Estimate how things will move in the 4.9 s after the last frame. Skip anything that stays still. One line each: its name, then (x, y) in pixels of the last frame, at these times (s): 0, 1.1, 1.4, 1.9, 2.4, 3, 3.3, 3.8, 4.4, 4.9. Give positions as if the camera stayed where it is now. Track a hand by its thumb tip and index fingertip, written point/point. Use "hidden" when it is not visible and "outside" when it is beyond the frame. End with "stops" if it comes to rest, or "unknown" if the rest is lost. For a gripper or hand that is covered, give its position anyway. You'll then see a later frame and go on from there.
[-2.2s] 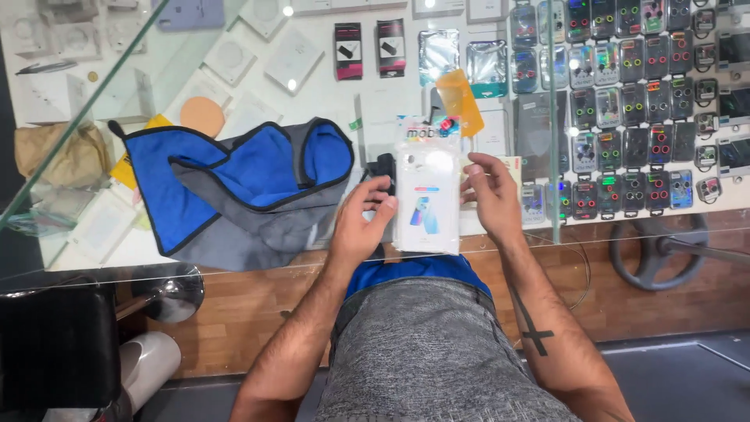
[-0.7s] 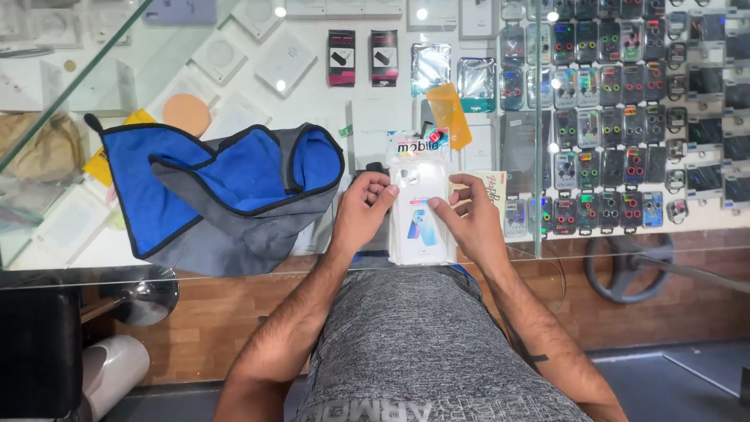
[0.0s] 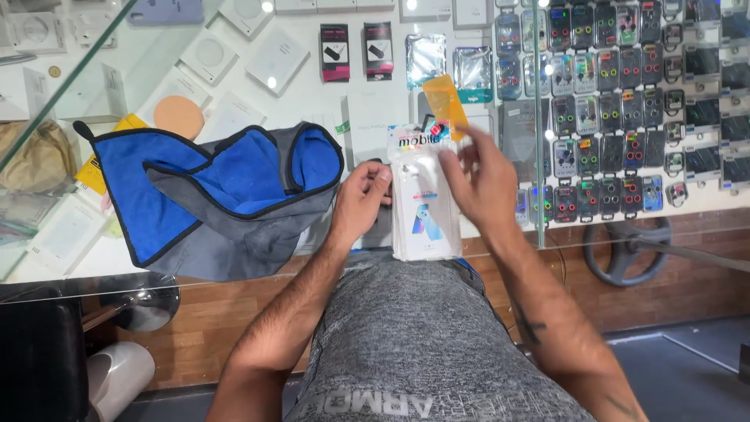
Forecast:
black metal display hook: (375, 165) (423, 148) (411, 149) (406, 132) (351, 129) (369, 127) (369, 126) (377, 129) (373, 126) (373, 123)
phone case in printed 'mobile' packet: (424, 196) (416, 208) (413, 201) (413, 180) (416, 177) (516, 158) (523, 146) (526, 163) hidden hidden
phone case in printed 'mobile' packet: hidden hidden hidden hidden (371, 159) (396, 172) (396, 171) (391, 173) (535, 141) (534, 152)
left hand: (385, 173)/(388, 174) (375, 142)/(402, 126) (373, 142)/(390, 134) (363, 136)/(375, 119) (345, 138)/(357, 120) (345, 139)/(352, 132) (347, 140)/(351, 138) (352, 139)/(361, 117) (353, 133)/(360, 114) (348, 130)/(357, 114)
right hand: (440, 153)/(457, 133) (438, 167)/(434, 156) (444, 166)/(441, 152) (415, 198)/(459, 143) (407, 221)/(458, 159) (491, 176)/(529, 155) (494, 163)/(536, 148) (396, 220)/(428, 162) (491, 200)/(570, 146) (513, 174)/(561, 143)

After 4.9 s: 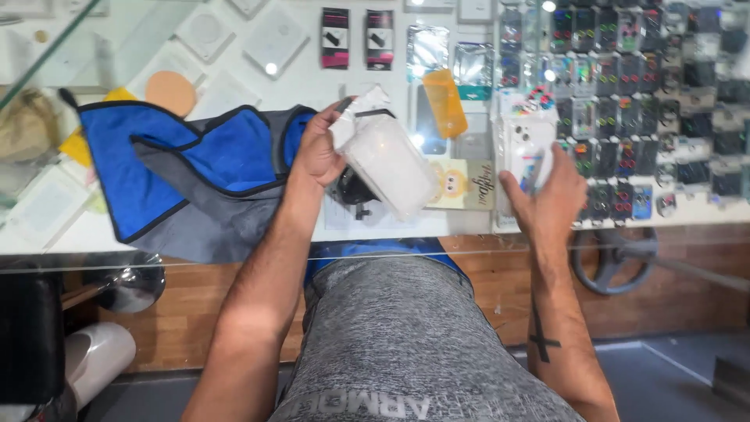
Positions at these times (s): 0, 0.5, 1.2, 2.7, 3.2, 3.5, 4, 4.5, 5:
clear phone case in plain packet: (384, 156) (375, 154) (436, 164) (485, 136) (487, 137) (493, 143) (582, 126) (554, 150) (532, 151)
right hand: (505, 172)/(555, 144) (369, 202)/(403, 142) (418, 212)/(487, 159) (451, 173)/(525, 134) (453, 175)/(526, 134) (457, 176)/(530, 137) (526, 165)/(605, 140) (523, 181)/(585, 152) (484, 173)/(526, 143)

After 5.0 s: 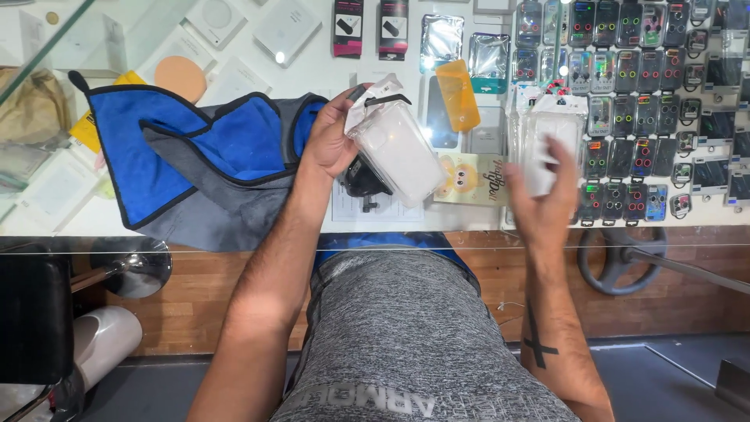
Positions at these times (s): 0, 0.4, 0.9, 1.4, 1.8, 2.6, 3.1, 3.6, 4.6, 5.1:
blue and grey microfiber cloth: (202, 166) (202, 166) (202, 166) (202, 166) (202, 166) (292, 144) (291, 168) (296, 165) (330, 184) (333, 186)
black metal display hook: (381, 98) (386, 104) (380, 100) (405, 114) (280, 193) (335, 197) (360, 194) (340, 190) (344, 81) (341, 79)
clear phone case in plain packet: (553, 147) (548, 165) stops
clear phone case in plain packet: (395, 143) (393, 145) (594, 136) (558, 157) stops
left hand: (351, 105)/(367, 87) (353, 107)/(371, 91) (356, 103)/(378, 90) (359, 114)/(376, 101) (233, 205)/(244, 180) (286, 215)/(282, 191) (365, 203)/(360, 185) (322, 193)/(323, 169) (328, 56)/(314, 47) (427, 216)/(436, 182)
right hand: (499, 168)/(545, 138) (394, 192)/(422, 138) (546, 181)/(604, 146) (506, 167)/(530, 146) (316, 196)/(307, 192) (432, 117)/(405, 102) (375, 193)/(371, 205) (385, 201)/(375, 216) (428, 214)/(415, 205) (425, 210)/(413, 210)

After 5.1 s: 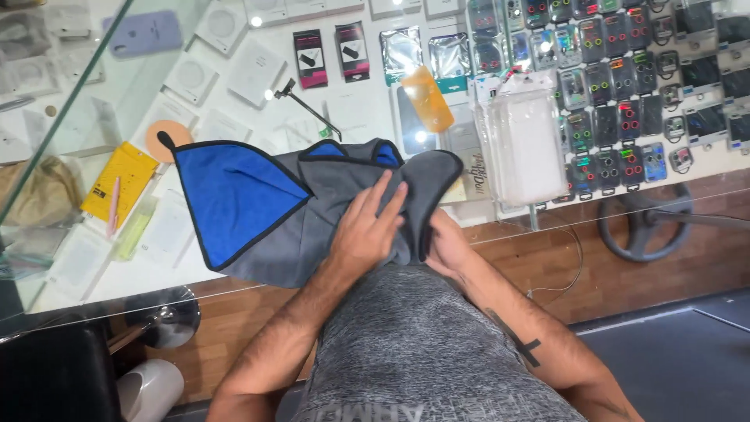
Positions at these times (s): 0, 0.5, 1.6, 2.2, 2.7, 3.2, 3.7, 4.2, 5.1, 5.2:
blue and grey microfiber cloth: (314, 211) (313, 213) (328, 216) (286, 225) (278, 235) (288, 224) (273, 235) (293, 233) (314, 220) (314, 220)
clear phone case in plain packet: (527, 138) (529, 138) (317, 193) (332, 178) (332, 240) (309, 204) (312, 217) (233, 218) (375, 82) (377, 87)
left hand: (405, 222)/(406, 188) (417, 218)/(414, 216) (282, 211)/(296, 169) (287, 225)/(329, 184) (309, 253)/(315, 207) (283, 225)/(255, 197) (296, 246)/(326, 204) (218, 250)/(226, 193) (372, 100)/(347, 61) (376, 101)/(350, 66)
right hand: (411, 215)/(400, 218) (513, 173)/(544, 151) (466, 195)/(471, 211) (334, 285)/(307, 259) (315, 229)/(293, 185) (365, 215)/(379, 188) (311, 257)/(284, 229) (307, 281)/(281, 262) (463, 198)/(475, 178) (493, 180)/(525, 151)

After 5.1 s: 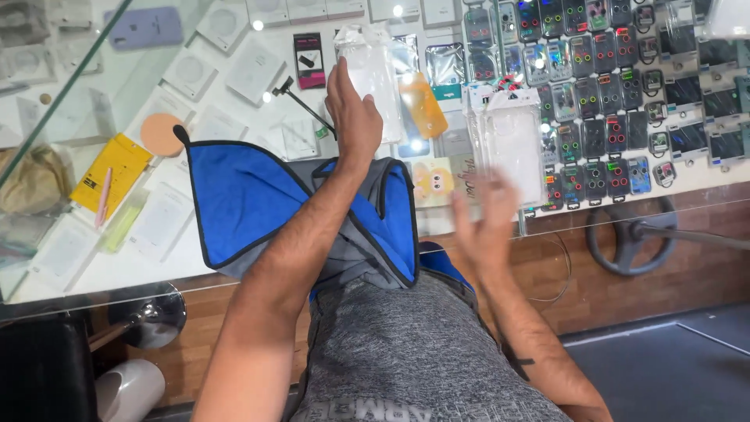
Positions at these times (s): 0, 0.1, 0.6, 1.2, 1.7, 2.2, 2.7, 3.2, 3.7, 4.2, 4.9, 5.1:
blue and grey microfiber cloth: (305, 213) (305, 213) (305, 213) (307, 214) (334, 212) (286, 222) (286, 216) (296, 215) (285, 216) (294, 212) (300, 218) (300, 218)
clear phone case in plain packet: (514, 149) (514, 152) (533, 133) (272, 220) (318, 215) (322, 192) (346, 226) (362, 216) (315, 183) (297, 219) (373, 145) (390, 85)
left hand: (367, 101)/(344, 63) (371, 102)/(346, 67) (368, 185)/(361, 156) (214, 236)/(273, 190) (267, 220)/(311, 188) (276, 198)/(330, 192) (326, 229)/(339, 202) (337, 211)/(325, 177) (264, 196)/(324, 183) (279, 234)/(300, 195) (325, 214)/(310, 156) (353, 215)/(328, 175)
right hand: (451, 199)/(462, 179) (480, 183)/(512, 156) (488, 184)/(529, 144) (332, 248)/(335, 204) (432, 174)/(431, 175) (328, 300)/(297, 281) (328, 207)/(315, 167) (395, 193)/(385, 168) (315, 276)/(287, 243) (338, 220)/(323, 183) (368, 185)/(392, 146) (395, 108)/(423, 78)

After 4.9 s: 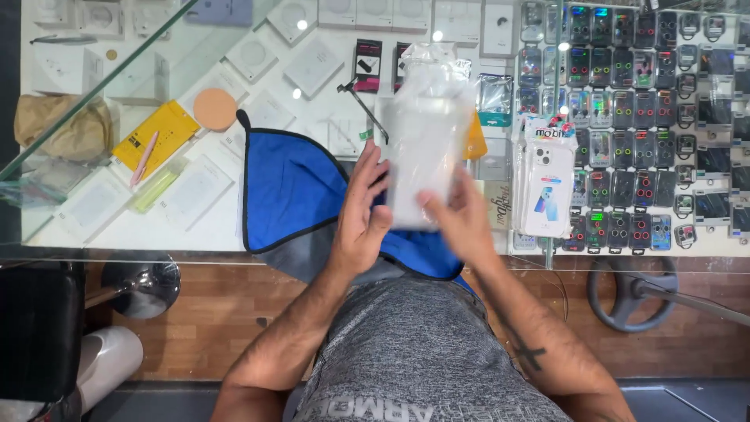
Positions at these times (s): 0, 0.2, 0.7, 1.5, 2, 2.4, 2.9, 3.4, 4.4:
phone case in printed 'mobile' packet: (548, 181) (548, 181) (548, 181) (548, 172) (521, 158) (328, 202) (265, 208) (346, 184) (338, 187)
clear phone case in plain packet: (427, 152) (454, 98) (438, 89) stops
left hand: (387, 207)/(378, 150) (398, 215)/(381, 172) (393, 221)/(385, 189) (397, 217)/(387, 186) (416, 221)/(398, 169) (312, 193)/(332, 167) (225, 222)/(267, 177) (310, 196)/(355, 166) (332, 193)/(306, 163)
right hand: (419, 189)/(444, 156) (458, 121)/(487, 98) (403, 125)/(436, 89) (518, 178)/(570, 150) (489, 209)/(539, 170) (394, 248)/(385, 233) (369, 225)/(362, 217) (347, 285)/(317, 265) (415, 199)/(394, 189)

